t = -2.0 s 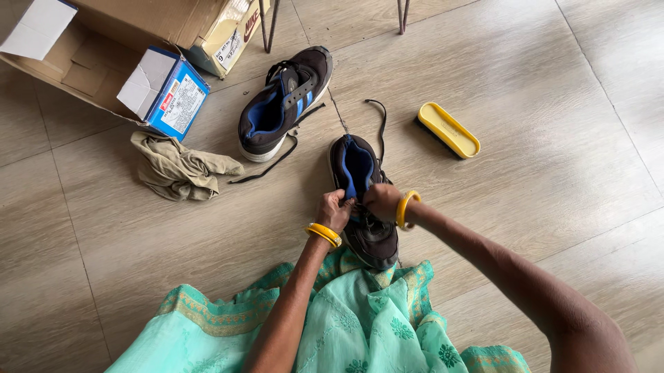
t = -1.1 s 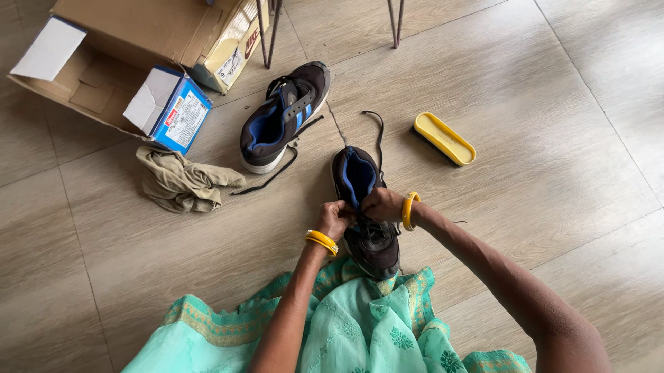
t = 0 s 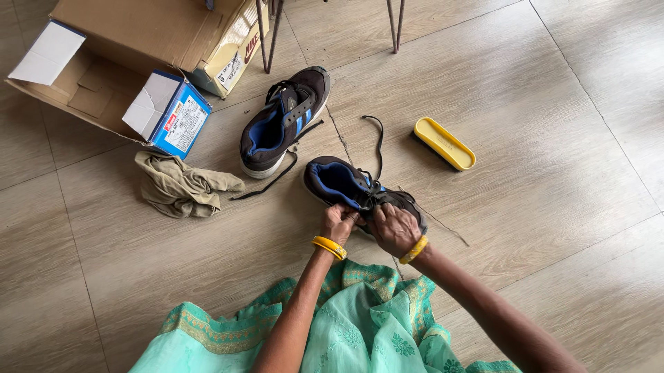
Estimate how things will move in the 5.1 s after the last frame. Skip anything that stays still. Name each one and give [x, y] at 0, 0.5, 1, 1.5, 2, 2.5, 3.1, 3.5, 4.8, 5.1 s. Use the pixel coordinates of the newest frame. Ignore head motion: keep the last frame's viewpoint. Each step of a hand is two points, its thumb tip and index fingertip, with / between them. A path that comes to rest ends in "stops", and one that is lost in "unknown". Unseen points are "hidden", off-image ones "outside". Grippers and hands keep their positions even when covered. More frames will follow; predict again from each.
black sneaker with blue stripes: [365, 199] [363, 195] [362, 197] [361, 195] [359, 198] [362, 197] [363, 203] [363, 208] [367, 216] [367, 216]
black shoelace: [373, 193] [373, 189] [325, 202] [366, 195] [367, 197] [366, 192] [385, 195] [375, 202] stops
left hand: [358, 212]/[359, 212] [347, 193]/[345, 197] [214, 177]/[221, 173] [364, 210]/[354, 203] [355, 204]/[353, 212] [363, 187]/[358, 196] [353, 187]/[347, 187] [346, 196]/[346, 191] [361, 218]/[356, 207] [360, 216]/[352, 206]
right hand: [371, 219]/[380, 214] [371, 212]/[383, 209] [371, 211]/[381, 206] [371, 212]/[380, 206] [369, 215]/[378, 206] [367, 213]/[380, 208] [436, 144]/[421, 158] [427, 150]/[419, 167] [390, 207]/[394, 200] [392, 207]/[395, 201]

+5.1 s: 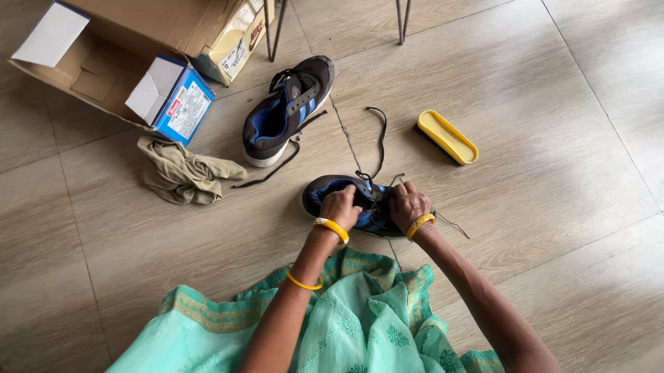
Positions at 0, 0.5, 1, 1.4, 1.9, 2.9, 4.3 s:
black shoelace: [373, 193] [373, 193] [379, 196] [375, 195] [375, 193] [388, 206] [411, 172]
left hand: [360, 207]/[353, 197] [356, 208]/[355, 191] [356, 206]/[355, 191] [356, 206]/[355, 190] [357, 205]/[354, 189] [359, 204]/[357, 193] [350, 184]/[349, 181]
right hand: [392, 199]/[396, 193] [392, 196]/[398, 192] [399, 184]/[404, 189] [383, 189]/[381, 182] [392, 188]/[390, 190] [431, 150]/[433, 160] [531, 112]/[530, 101]

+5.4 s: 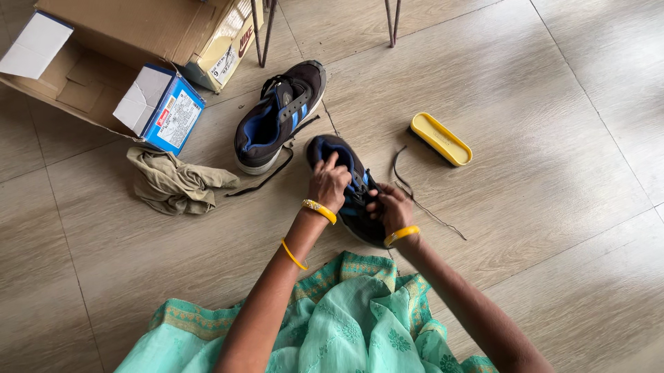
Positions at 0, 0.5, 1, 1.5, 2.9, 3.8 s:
black shoelace: [368, 193] [364, 196] [370, 205] [354, 207] [354, 209] [369, 195]
left hand: [338, 179]/[345, 181] [346, 181]/[327, 197] [334, 192]/[330, 199] [332, 193]/[328, 201] [332, 194]/[333, 198] [332, 193]/[328, 200]
right hand: [381, 196]/[376, 186] [370, 198]/[367, 195] [404, 165]/[400, 158] [352, 200]/[350, 194] [340, 197]/[341, 192] [405, 192]/[411, 195]

